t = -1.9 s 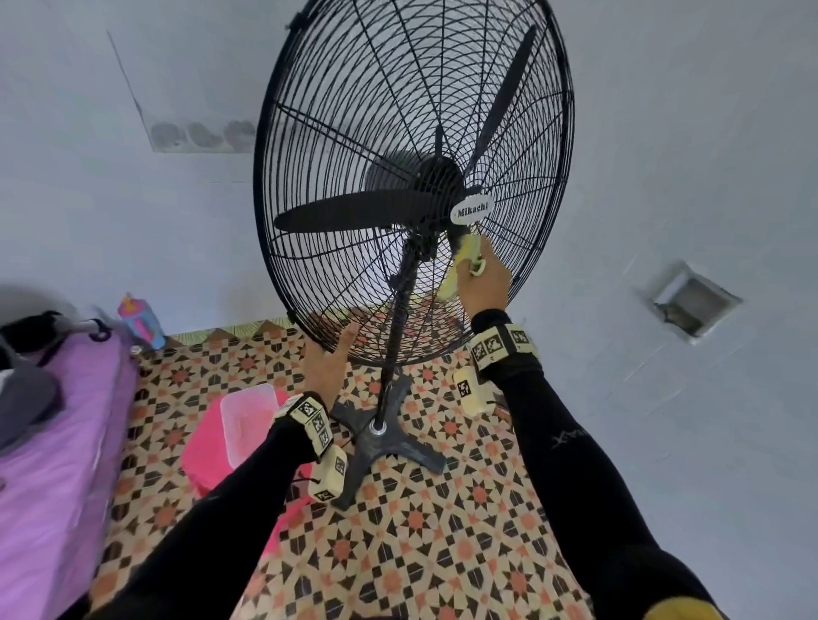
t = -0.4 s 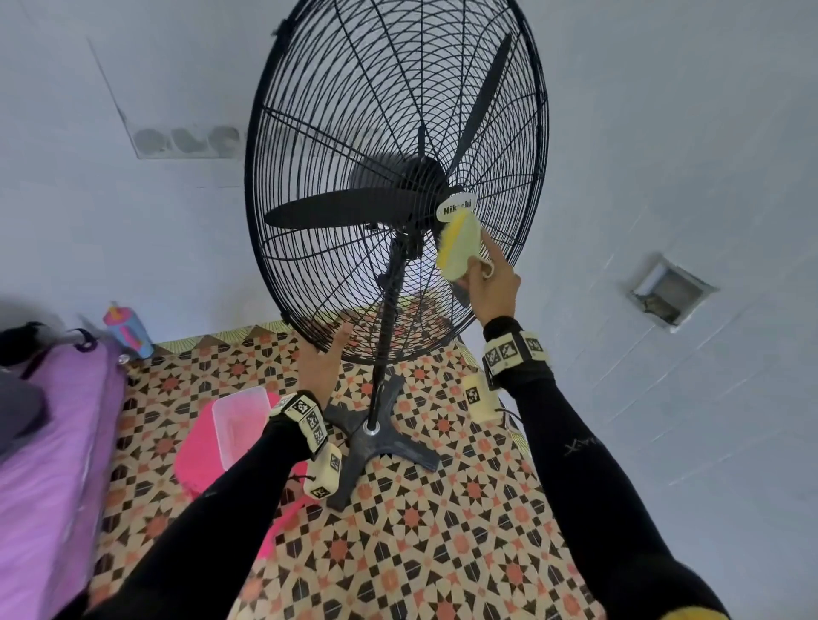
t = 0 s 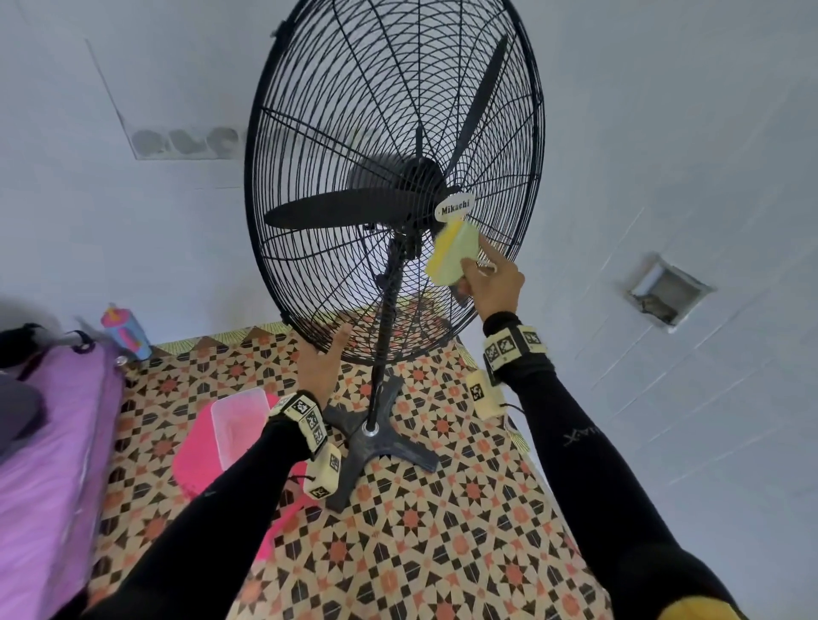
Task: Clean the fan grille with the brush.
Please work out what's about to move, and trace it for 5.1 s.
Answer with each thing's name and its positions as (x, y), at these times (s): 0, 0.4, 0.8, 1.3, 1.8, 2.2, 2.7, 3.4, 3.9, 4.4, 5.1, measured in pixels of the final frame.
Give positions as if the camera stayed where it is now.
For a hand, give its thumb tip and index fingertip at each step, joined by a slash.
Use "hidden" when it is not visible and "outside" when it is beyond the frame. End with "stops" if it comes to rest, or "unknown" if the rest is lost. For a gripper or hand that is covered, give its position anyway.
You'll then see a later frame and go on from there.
yellow cleaning brush: (454, 252) (448, 280) (452, 276) (433, 305) (446, 298) (433, 318) (430, 340) (385, 387) (395, 378) (399, 367) (390, 385)
left hand: (349, 322)/(304, 319) (346, 323)/(303, 321) (346, 325)/(308, 323) (345, 324)/(306, 320) (348, 324)/(299, 319) (347, 323)/(302, 314) (352, 324)/(307, 316) (381, 338)/(335, 353) (375, 343)/(348, 339) (365, 340)/(339, 352) (357, 340)/(332, 361)
right hand: (468, 264)/(480, 241) (468, 275)/(470, 253) (467, 276)/(471, 254) (448, 306)/(454, 283) (457, 313)/(467, 291) (441, 325)/(449, 300) (441, 352)/(451, 329) (378, 405)/(388, 408) (393, 393)/(396, 399) (398, 380)/(401, 393) (395, 400)/(401, 407)

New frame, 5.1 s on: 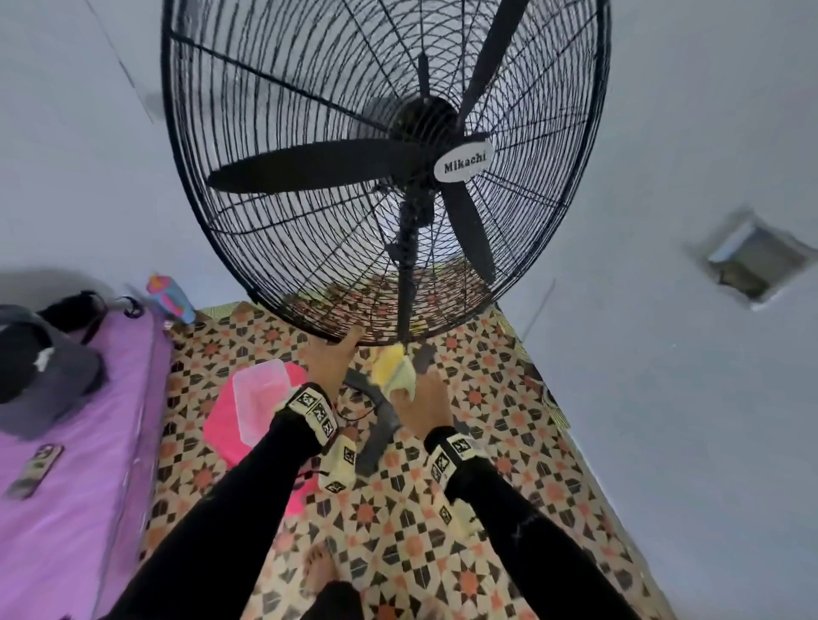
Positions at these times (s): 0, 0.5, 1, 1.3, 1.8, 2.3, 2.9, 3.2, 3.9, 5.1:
yellow cleaning brush: (394, 371) (407, 365) (424, 358) (411, 350) (411, 358) (415, 358) (432, 347) (438, 347) (472, 340) (473, 310)
left hand: (356, 321)/(336, 340) (364, 321)/(341, 333) (394, 320)/(353, 334) (383, 315)/(334, 333) (382, 324)/(342, 329) (384, 324)/(347, 323) (384, 323)/(346, 324) (383, 323)/(339, 323) (384, 325)/(340, 324) (381, 324)/(339, 345)
right hand: (399, 388)/(405, 396) (409, 387)/(411, 396) (424, 379)/(424, 387) (402, 373)/(417, 378) (414, 387)/(418, 391) (423, 383)/(425, 386) (437, 362)/(439, 361) (437, 365)/(460, 349) (473, 354)/(492, 352) (464, 332)/(470, 325)

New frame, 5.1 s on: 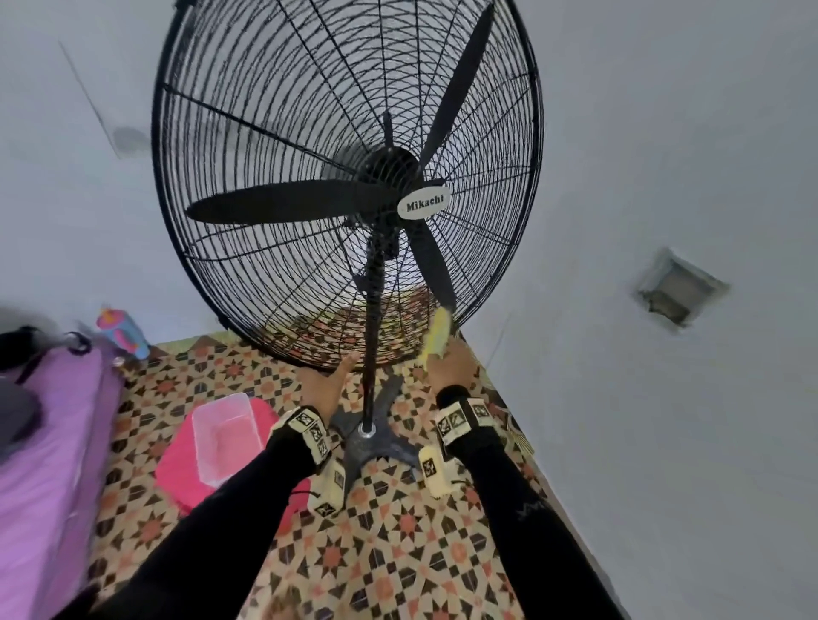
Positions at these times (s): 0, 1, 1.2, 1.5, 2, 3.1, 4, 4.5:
yellow cleaning brush: (437, 336) (426, 324) (401, 331) (412, 324) (406, 301) (424, 249) (404, 247) (401, 252)
left hand: (351, 351)/(308, 374) (354, 349)/(303, 370) (356, 348)/(304, 366) (355, 349)/(308, 364) (354, 352)/(304, 360) (334, 346)/(306, 382) (325, 344)/(293, 369) (321, 341)/(288, 363)
right hand: (430, 357)/(435, 351) (426, 340)/(429, 326) (409, 348)/(418, 324) (429, 322)/(432, 311) (423, 321)/(429, 311) (432, 268)/(440, 258) (407, 267)/(417, 255) (410, 268)/(419, 256)

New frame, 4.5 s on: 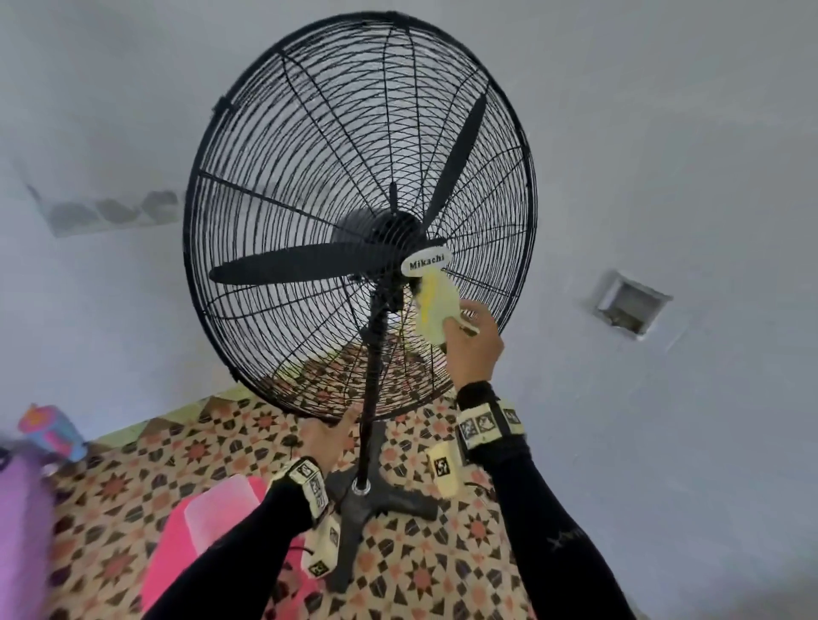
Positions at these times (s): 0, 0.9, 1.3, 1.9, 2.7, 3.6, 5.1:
yellow cleaning brush: (438, 307) (448, 332) (453, 316) (460, 292) (454, 332) (450, 386) (451, 418)
left hand: (359, 402)/(317, 431) (366, 411)/(347, 434) (395, 420)/(370, 454) (406, 384)/(375, 424) (391, 389)/(409, 406) (390, 388)/(384, 399) (383, 396)/(369, 417)
right hand: (449, 320)/(457, 308) (457, 350)/(461, 343) unknown

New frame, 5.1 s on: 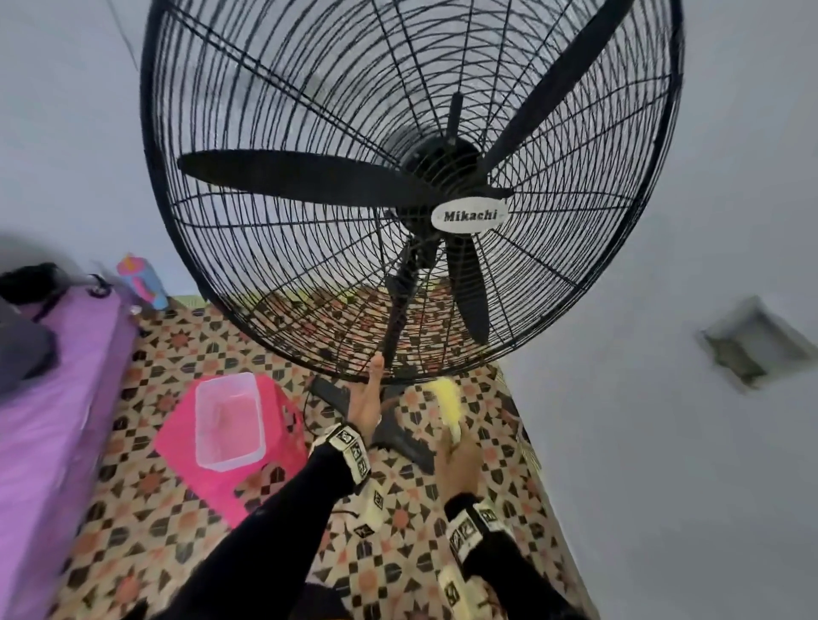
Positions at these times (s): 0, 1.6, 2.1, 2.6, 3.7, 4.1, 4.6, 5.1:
yellow cleaning brush: (449, 405) (509, 385) (472, 394) (430, 403) (448, 388) (466, 382) (471, 370) (494, 350)
right hand: (446, 430)/(448, 427) (495, 403)/(504, 410) unknown

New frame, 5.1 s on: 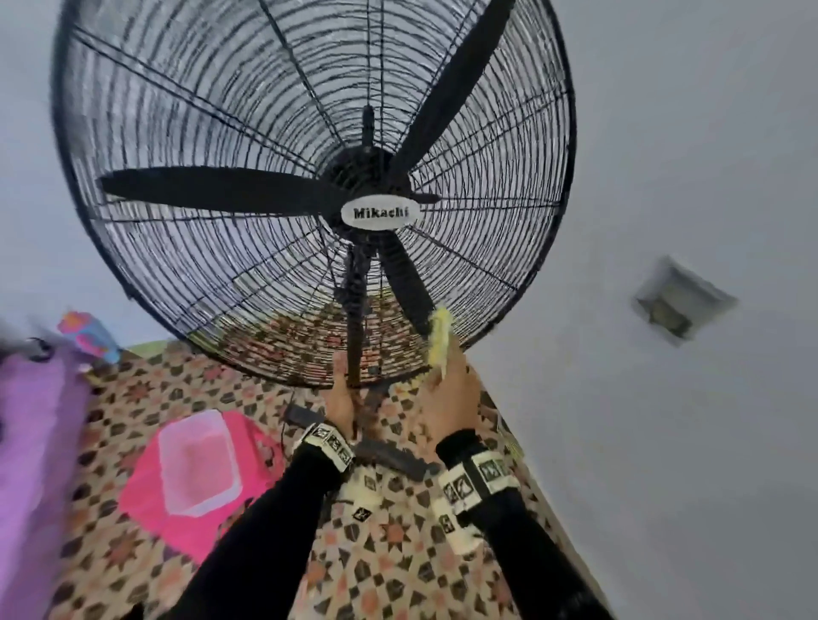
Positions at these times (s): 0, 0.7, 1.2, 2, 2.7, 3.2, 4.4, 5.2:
yellow cleaning brush: (440, 339) (438, 337) (403, 329) (402, 331) (392, 324) (416, 292) (377, 276) (381, 264)
left hand: (346, 355)/(377, 394) (336, 354)/(360, 395) (336, 353)/(363, 393) (338, 353)/(361, 380) (338, 362)/(358, 406) (334, 353)/(352, 397) (340, 355)/(358, 396) (297, 347)/(308, 371)
right hand: (442, 372)/(450, 331) (439, 367)/(455, 324) (403, 358)/(411, 320) (424, 343)/(425, 317) (405, 336)/(408, 309) (419, 311)/(428, 284) (390, 291)/(396, 263) (396, 279)/(409, 252)

